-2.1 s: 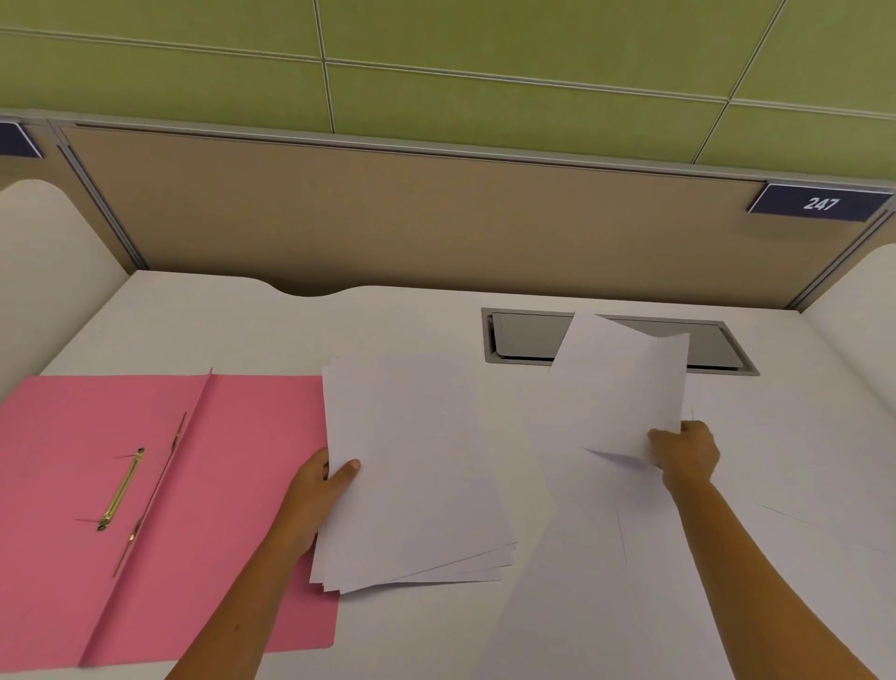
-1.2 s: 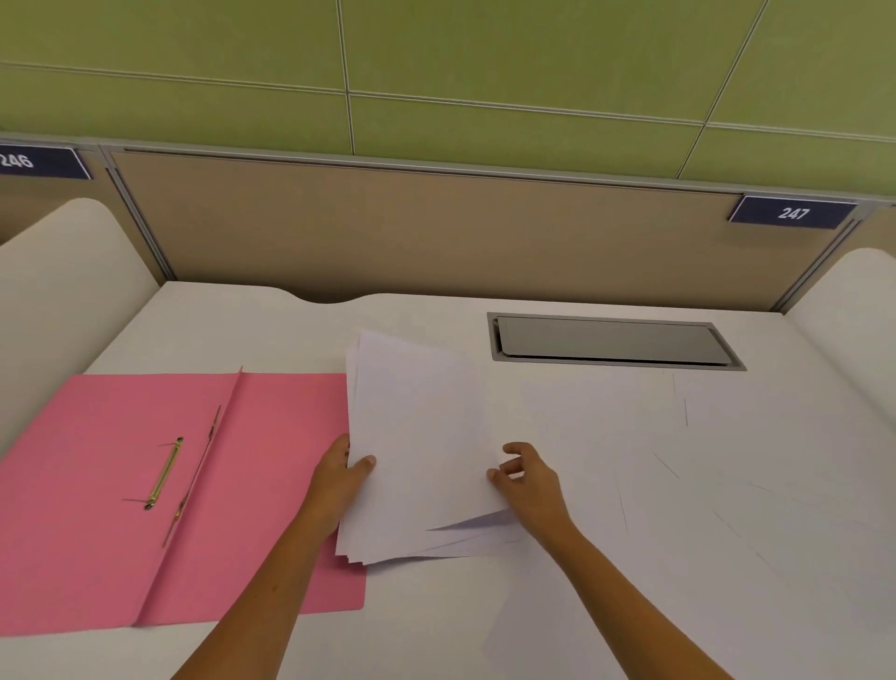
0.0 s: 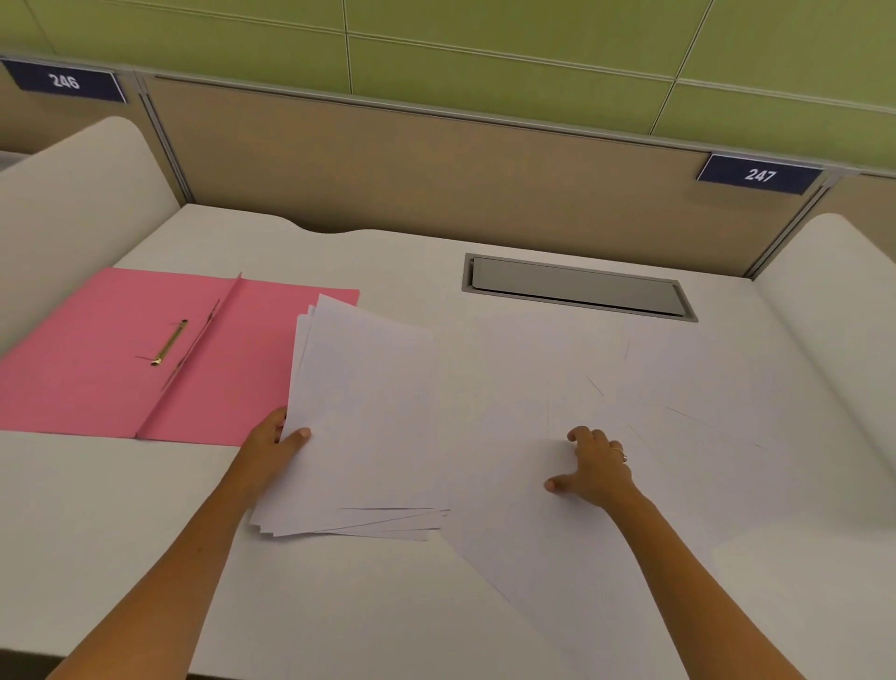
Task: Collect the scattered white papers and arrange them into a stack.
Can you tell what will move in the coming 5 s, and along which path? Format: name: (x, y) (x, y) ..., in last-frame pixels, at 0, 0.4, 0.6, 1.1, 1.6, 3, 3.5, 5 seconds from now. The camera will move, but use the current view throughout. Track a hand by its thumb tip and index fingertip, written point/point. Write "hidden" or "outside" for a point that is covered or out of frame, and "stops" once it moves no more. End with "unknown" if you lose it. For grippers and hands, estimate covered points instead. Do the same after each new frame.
stack of white papers: (361, 425) (361, 425) (360, 426) (367, 407) (377, 394) (480, 371) (483, 372) (479, 383)
white paper sheet: (553, 540) (549, 524) (560, 503) (479, 353) (390, 395) hidden hidden hidden
white paper sheet: hidden hidden hidden hidden hidden (665, 399) (668, 391) (493, 360)
left hand: (308, 427)/(307, 410) (308, 427)/(307, 410) (306, 426)/(306, 412) (319, 389)/(326, 384) (331, 383)/(334, 373) (439, 357)/(429, 346) (444, 359)/(442, 350) (436, 339)/(429, 353)
right hand: (542, 483)/(571, 439) (550, 469)/(570, 460) (579, 429)/(579, 432) (539, 345)/(530, 340) (443, 367)/(445, 355) (631, 378)/(634, 354) (652, 368)/(670, 332) (550, 352)/(546, 341)

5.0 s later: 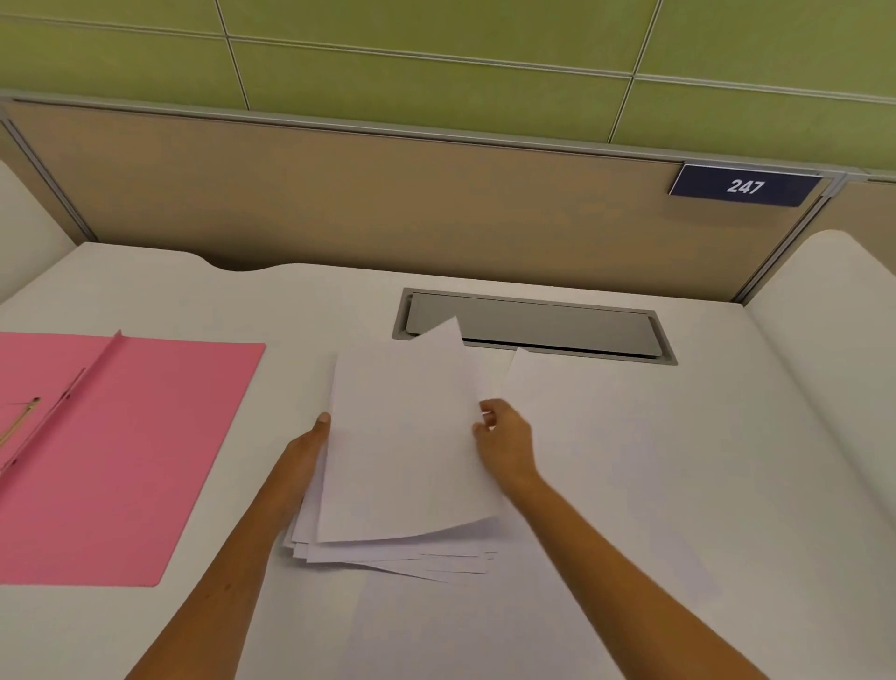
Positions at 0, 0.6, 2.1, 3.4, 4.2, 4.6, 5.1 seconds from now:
white paper sheet: hidden (610, 494) (618, 499) (605, 400) (415, 416) (390, 461) hidden
white paper sheet: hidden hidden hidden hidden (560, 425) (560, 425) (568, 445)
left hand: (334, 417)/(337, 426) (349, 444)/(346, 435) (348, 449)/(346, 439) (348, 446)/(346, 437) (308, 415)/(339, 439) (343, 447)/(345, 443) (345, 454)/(344, 442)
right hand: (481, 426)/(480, 408) (594, 478)/(642, 464) (620, 463)/(694, 465) (626, 409)/(653, 392) (429, 416)/(442, 405) (436, 444)/(456, 421) (588, 485)/(637, 478)

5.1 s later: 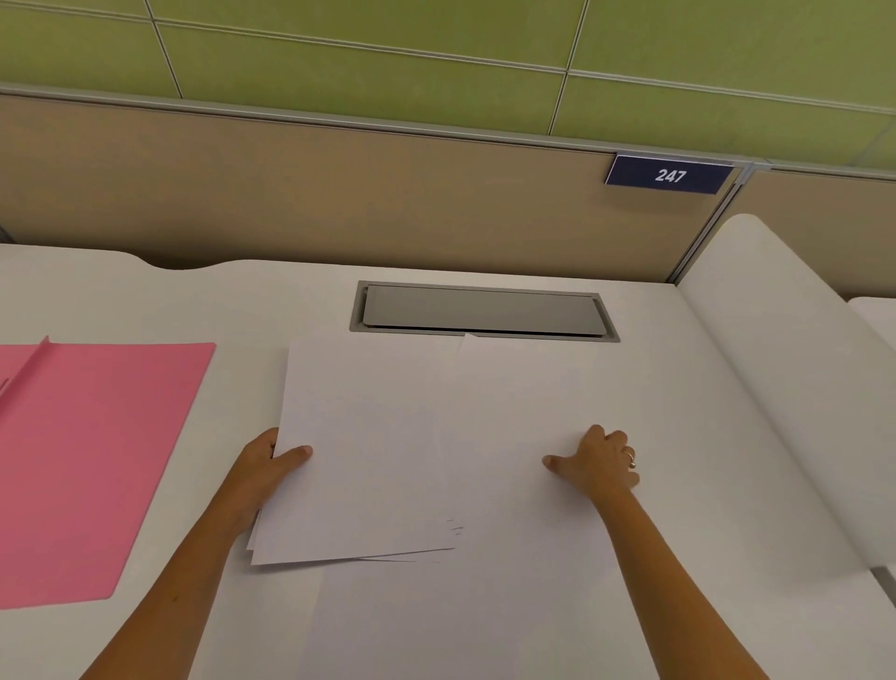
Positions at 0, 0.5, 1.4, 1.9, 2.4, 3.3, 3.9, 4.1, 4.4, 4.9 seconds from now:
stack of white papers: (363, 449) (363, 447) (363, 448) (355, 450) (363, 445) (365, 449) (364, 451) (357, 454) (365, 453) (291, 463)
white paper sheet: (525, 421) (524, 427) (530, 280) (350, 439) hidden hidden hidden hidden hidden hidden
white paper sheet: hidden hidden (554, 501) (554, 501) (551, 504) (573, 472) (408, 282) (355, 375) (364, 438) hidden
white paper sheet: (413, 617) (413, 617) (413, 617) (413, 617) (413, 617) (413, 617) (413, 617) (413, 617) (413, 617) (439, 610)
left hand: (308, 447)/(306, 436) (309, 446)/(305, 436) (305, 444)/(309, 437) (281, 418)/(305, 431) (307, 447)/(303, 432) (310, 448)/(306, 433) (303, 439)/(308, 433) (271, 416)/(307, 434) (308, 442)/(309, 436) (211, 484)/(213, 460)
right hand: (545, 457)/(589, 446) (559, 444)/(581, 438) (601, 281)/(598, 292) (411, 421)/(415, 418) (550, 448)/(593, 433) (607, 391)/(613, 391) (492, 327)/(468, 308) (393, 451)/(361, 439) (356, 519)/(345, 514) (459, 529)/(509, 493)

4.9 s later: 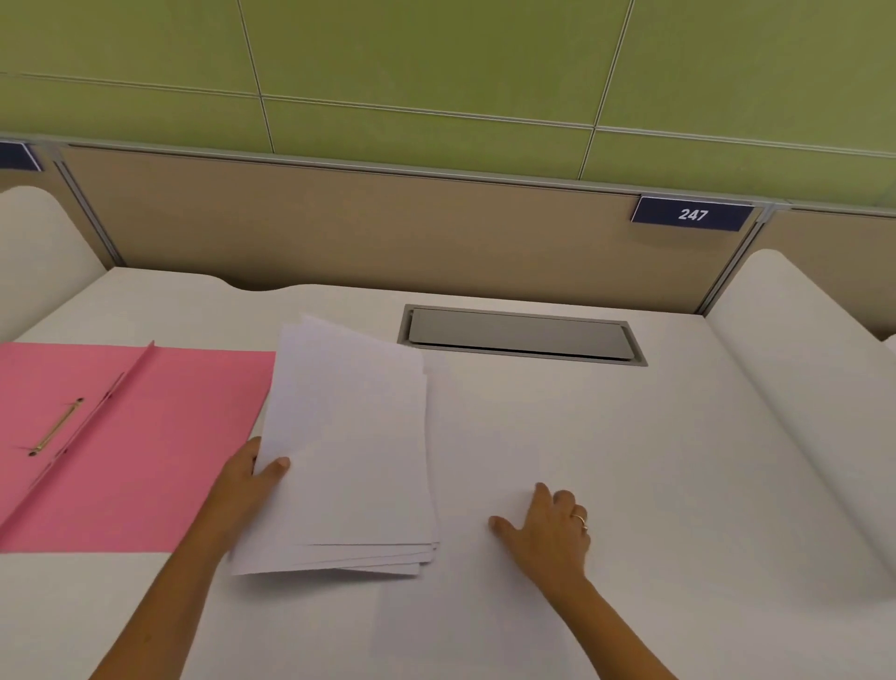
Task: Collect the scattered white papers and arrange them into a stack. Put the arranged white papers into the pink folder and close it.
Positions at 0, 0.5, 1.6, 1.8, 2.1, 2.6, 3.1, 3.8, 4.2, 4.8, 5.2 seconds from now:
stack of white papers: (347, 451) (313, 517) (304, 518) (280, 487) (271, 468) (276, 465) (265, 468) (316, 368) (329, 391) (320, 385) (303, 366)
white paper sheet: (479, 554) (448, 563) (182, 524) hidden hidden hidden hidden hidden hidden hidden hidden
white paper sheet: (469, 400) (469, 400) (469, 400) (469, 400) (402, 440) (419, 341) (255, 465) hidden hidden hidden hidden
left hand: (284, 462)/(285, 443) (250, 523)/(254, 501) (234, 517)/(244, 496) (203, 493)/(211, 467) (201, 471)/(210, 457) (209, 465)/(218, 456) (211, 451)/(221, 452) (227, 386)/(274, 369) (263, 376)/(302, 349) (245, 359)/(282, 333) (231, 338)/(272, 312)
right hand: (492, 520)/(538, 494) (491, 552)/(549, 521) (380, 478)/(400, 467) (419, 472)/(458, 457) (425, 451)/(467, 449) (474, 343)/(483, 341) (333, 473)/(343, 463) (358, 388)/(375, 375) (366, 395)/(393, 373) (366, 394)/(391, 366) (356, 373)/(383, 342)

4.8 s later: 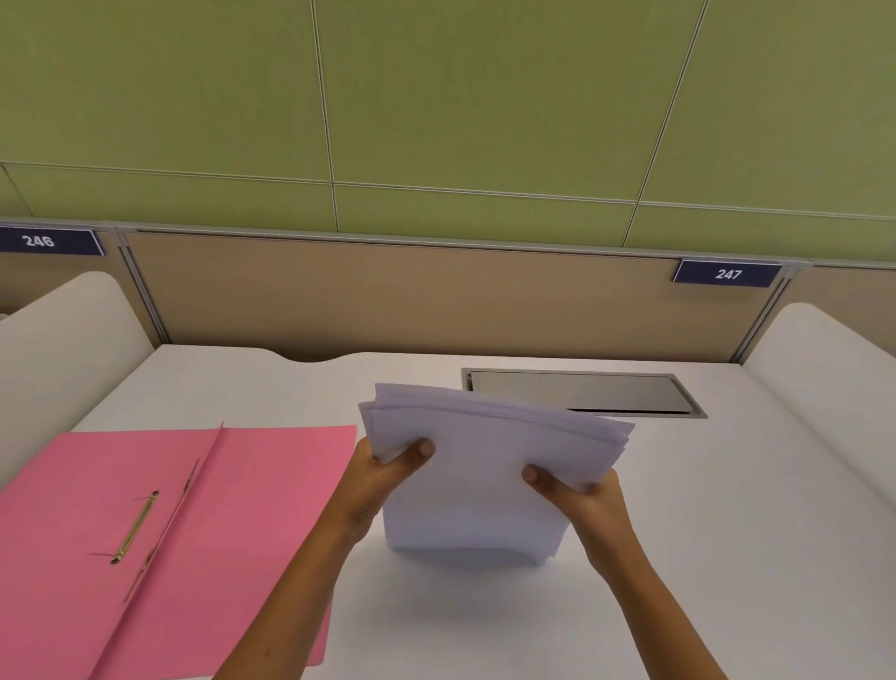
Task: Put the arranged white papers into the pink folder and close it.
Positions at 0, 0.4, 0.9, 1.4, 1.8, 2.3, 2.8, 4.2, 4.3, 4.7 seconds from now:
stack of white papers: (483, 470) (478, 453) (471, 472) (472, 448) (472, 446) (464, 451) (477, 465) (508, 497) (507, 507) (511, 466)
left hand: (439, 452)/(435, 418) (437, 433)/(439, 400) (425, 420)/(442, 389) (434, 413)/(435, 393) (442, 442)/(442, 430) (432, 436)/(429, 410) (405, 388)/(390, 334) (426, 471)/(419, 457) (433, 472)/(425, 465) (446, 461)/(431, 436)
right hand: (520, 475)/(538, 444) (521, 456)/(539, 422) (529, 447)/(539, 420) (520, 442)/(530, 424) (498, 452)/(509, 457) (500, 440)/(511, 424) (509, 447)/(536, 463) (580, 455)/(579, 444) (579, 459)/(577, 450) (577, 471)/(584, 443)

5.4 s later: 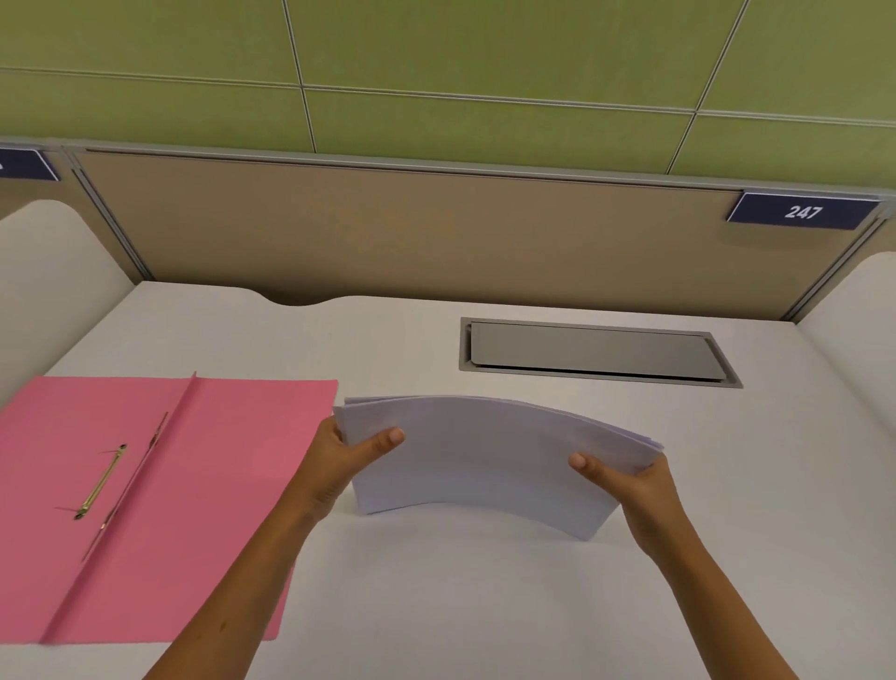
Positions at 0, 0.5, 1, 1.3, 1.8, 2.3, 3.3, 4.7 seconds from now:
stack of white papers: (487, 457) (487, 461) (493, 459) (496, 431) (490, 440) (448, 454) (494, 489) (471, 486)
left hand: (401, 438)/(403, 411) (399, 438)/(389, 400) (406, 436)/(410, 409) (428, 426)/(423, 398) (420, 413)/(417, 402) (444, 387)/(440, 383) (447, 451)/(449, 440) (429, 513)/(423, 501)
right hand: (575, 462)/(578, 433) (565, 471)/(573, 441) (574, 458)/(580, 432) (563, 439)/(576, 417) (564, 441)/(575, 417) (513, 450)/(501, 393) (535, 454)/(529, 445) (500, 512)/(506, 486)

